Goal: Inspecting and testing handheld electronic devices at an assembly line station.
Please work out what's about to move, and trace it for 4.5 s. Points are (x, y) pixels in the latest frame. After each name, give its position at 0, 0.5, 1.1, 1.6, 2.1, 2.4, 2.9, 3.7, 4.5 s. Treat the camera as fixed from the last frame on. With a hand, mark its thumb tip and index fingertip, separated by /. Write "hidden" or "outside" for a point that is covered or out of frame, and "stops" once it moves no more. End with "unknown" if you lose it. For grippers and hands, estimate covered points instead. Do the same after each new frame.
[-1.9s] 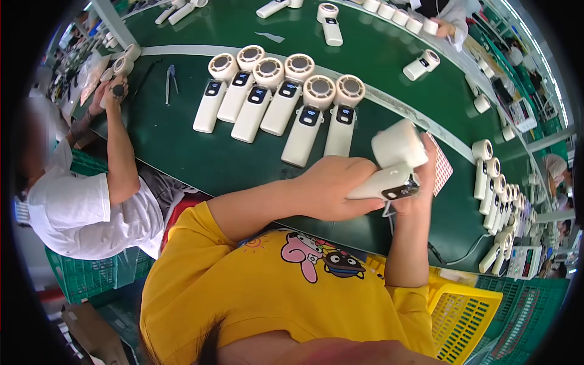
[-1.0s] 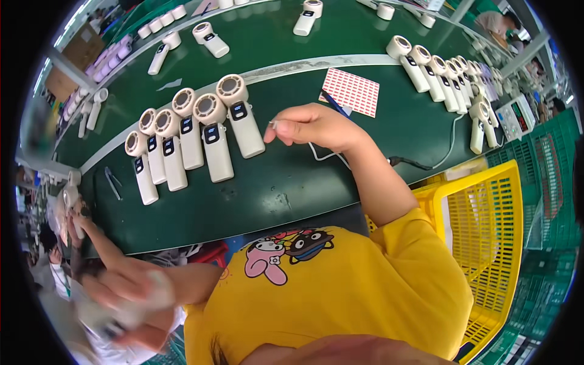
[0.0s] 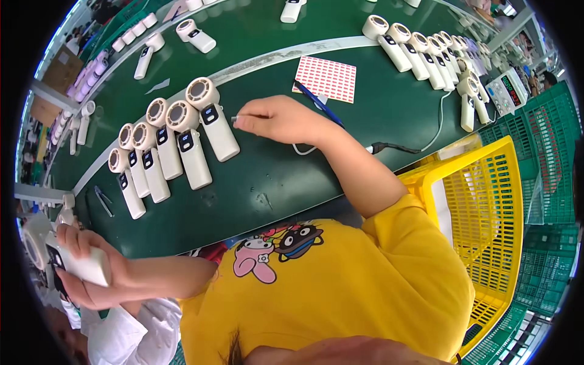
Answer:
white handheld fan: (68, 259) (79, 275) (112, 270) (481, 147) (532, 180) (539, 190) (428, 127) (346, 86) (378, 53)
white charging cable: (303, 152) (303, 156) (320, 119) (298, 139) stops
left hand: (84, 312)/(75, 274) (99, 317)/(81, 268) (117, 293)/(114, 222) (300, 177)/(291, 145) (304, 181)/(296, 157) (298, 179)/(290, 156) (313, 198)/(311, 181) (362, 90)/(360, 85) (237, 123)/(231, 122)
right hand: (240, 124)/(241, 126) (240, 134)/(242, 135) (229, 133)/(235, 126) (514, 107)/(448, 3) unknown

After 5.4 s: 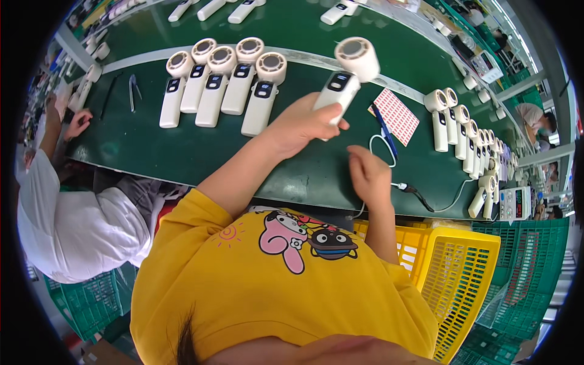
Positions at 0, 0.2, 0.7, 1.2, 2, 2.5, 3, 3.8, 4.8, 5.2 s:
white handheld fan: (340, 87) (346, 95) (335, 86) (331, 87) (323, 80) (350, 98) (352, 101) (350, 116) (246, 73) (318, 98)
white charging cable: (379, 141) (379, 141) (384, 148) (378, 154) (353, 154) (363, 163) (373, 160) (405, 172) (397, 172) hidden
left hand: (338, 117)/(342, 103) (340, 124)/(346, 111) (336, 119)/(344, 101) (341, 136)/(343, 104) (325, 125)/(324, 86) (338, 147)/(342, 109) (338, 141)/(338, 124) (336, 145)/(339, 122) (228, 65)/(227, 43) (310, 101)/(326, 89)
right hand: (356, 161)/(352, 152) (374, 182)/(369, 171) (369, 182)/(367, 181) (398, 127)/(394, 122) (344, 76)/(327, 90) (353, 80)/(334, 82) (411, 70)/(387, 60) (374, 89)/(375, 70) (335, 97)/(330, 103) (335, 120)/(336, 130)

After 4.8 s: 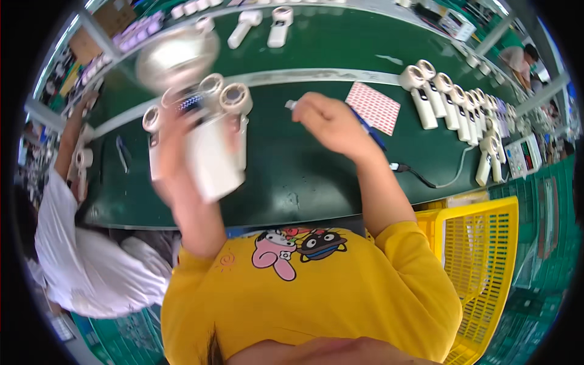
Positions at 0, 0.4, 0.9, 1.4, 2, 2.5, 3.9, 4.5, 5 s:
white handheld fan: (199, 123) (276, 125) (279, 123) (283, 122) (92, 203) (278, 82) (386, 36) stops
white handheld fan: (237, 123) (237, 123) (237, 123) (237, 123) (237, 123) hidden (277, 136) (279, 174) (83, 252)
white charging cable: (388, 165) hidden hidden hidden (363, 136) (369, 134) (325, 143) (380, 168) (353, 144)
left hand: (184, 119)/(181, 95) (271, 127)/(287, 108) (282, 134)/(271, 91) (280, 142)/(279, 94) (93, 225)/(80, 167) (277, 78)/(283, 66) (280, 170)/(259, 153) (289, 200)/(296, 172) (122, 327)/(92, 267)
right hand: (299, 112)/(297, 119) (301, 138)/(307, 146) (297, 135)/(301, 142) (305, 132)/(303, 137) (285, 116)/(284, 116) (300, 194)/(299, 195) (314, 84)/(300, 85) (304, 110)/(295, 91) (260, 145)/(262, 148)

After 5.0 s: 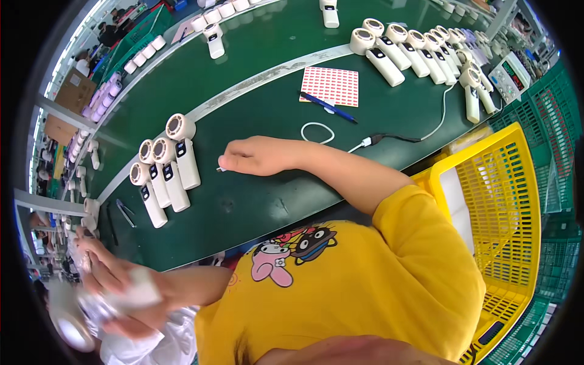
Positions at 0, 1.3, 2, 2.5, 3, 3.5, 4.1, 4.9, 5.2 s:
white handheld fan: (105, 303) (186, 166) (178, 164) (142, 174) (175, 105) (203, 66) (219, 50) stops
white handheld fan: (170, 174) (170, 174) (170, 174) (170, 174) (170, 174) (170, 174) (169, 174) (256, 148) (239, 169)
white charging cable: (318, 130) (303, 162) (297, 158) (294, 155) (320, 124) (317, 129) (312, 128) (290, 172) (268, 148)
left hand: (146, 354)/(109, 309) (229, 171)/(224, 132) (230, 168)/(208, 131) (183, 175)/(183, 142) outside/(123, 329) (221, 75)/(229, 70) (195, 174)/(186, 179) (261, 177)/(249, 156) (241, 187)/(246, 158)
right hand: (227, 165)/(234, 166) (246, 148)/(260, 150) (241, 150)/(244, 152) (241, 139)/(241, 141) (234, 158)/(239, 159) (248, 186)/(256, 183) (234, 147)/(238, 154) (249, 93)/(232, 113) (243, 106)/(226, 106)

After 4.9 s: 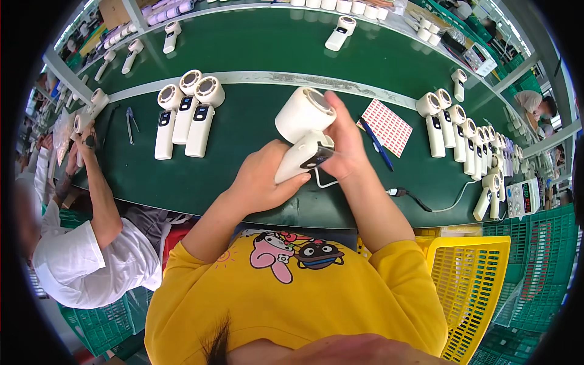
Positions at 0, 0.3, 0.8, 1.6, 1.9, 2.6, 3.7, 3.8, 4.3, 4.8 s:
white handheld fan: (306, 146) (288, 158) (99, 295) (257, 134) (264, 133) (252, 130) (325, 80) (343, 50) (376, 55) (376, 55)
white handheld fan: (202, 117) (202, 117) (202, 117) (202, 117) (202, 117) (202, 117) (202, 117) (202, 117) (201, 114) (285, 137)
white charging cable: (323, 183) (326, 155) (359, 153) (358, 157) (358, 159) (334, 168) (365, 154) (364, 152) (367, 151) (327, 167)
left hand: (296, 174)/(295, 149) (286, 175)/(297, 150) (118, 338)/(74, 283) (264, 146)/(277, 123) (273, 149)/(273, 110) (256, 144)/(259, 105) (317, 83)/(325, 80) (327, 64)/(333, 64) (199, 126)/(191, 129) (285, 179)/(277, 166)
right hand: (330, 96)/(302, 102) (331, 107)/(308, 95) (282, 131)/(279, 135) (293, 140)/(294, 148) (289, 143)/(293, 150) (300, 129)/(298, 132) (286, 153)/(293, 150) (288, 148)/(295, 146) (297, 122)/(304, 127) (332, 93)/(310, 96)

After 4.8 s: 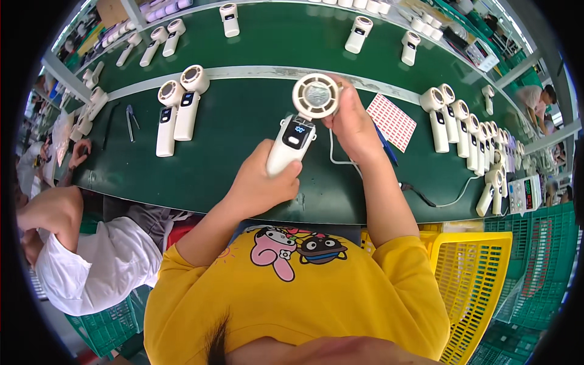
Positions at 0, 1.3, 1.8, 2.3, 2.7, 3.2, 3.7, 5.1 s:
white handheld fan: (297, 130) (127, 282) (279, 120) (285, 123) (291, 123) (271, 110) (99, 228) (308, 22)
white charging cable: (338, 162) (352, 168) (394, 184) (377, 175) (364, 168) (349, 161) (372, 149) (381, 149)
left hand: (295, 172)/(286, 160) (107, 305)/(80, 241) (271, 116)/(290, 105) (283, 131)/(293, 101) (284, 143)/(292, 97) (273, 126)/(281, 88) (64, 241)/(48, 182) (206, 113)/(201, 109)
right hand: (344, 88)/(321, 89) (293, 121)/(290, 135) (304, 131)/(307, 142) (307, 136)/(312, 146) (306, 139)/(307, 145) (318, 117)/(314, 118) (300, 124)/(299, 128) (307, 129)/(311, 127)

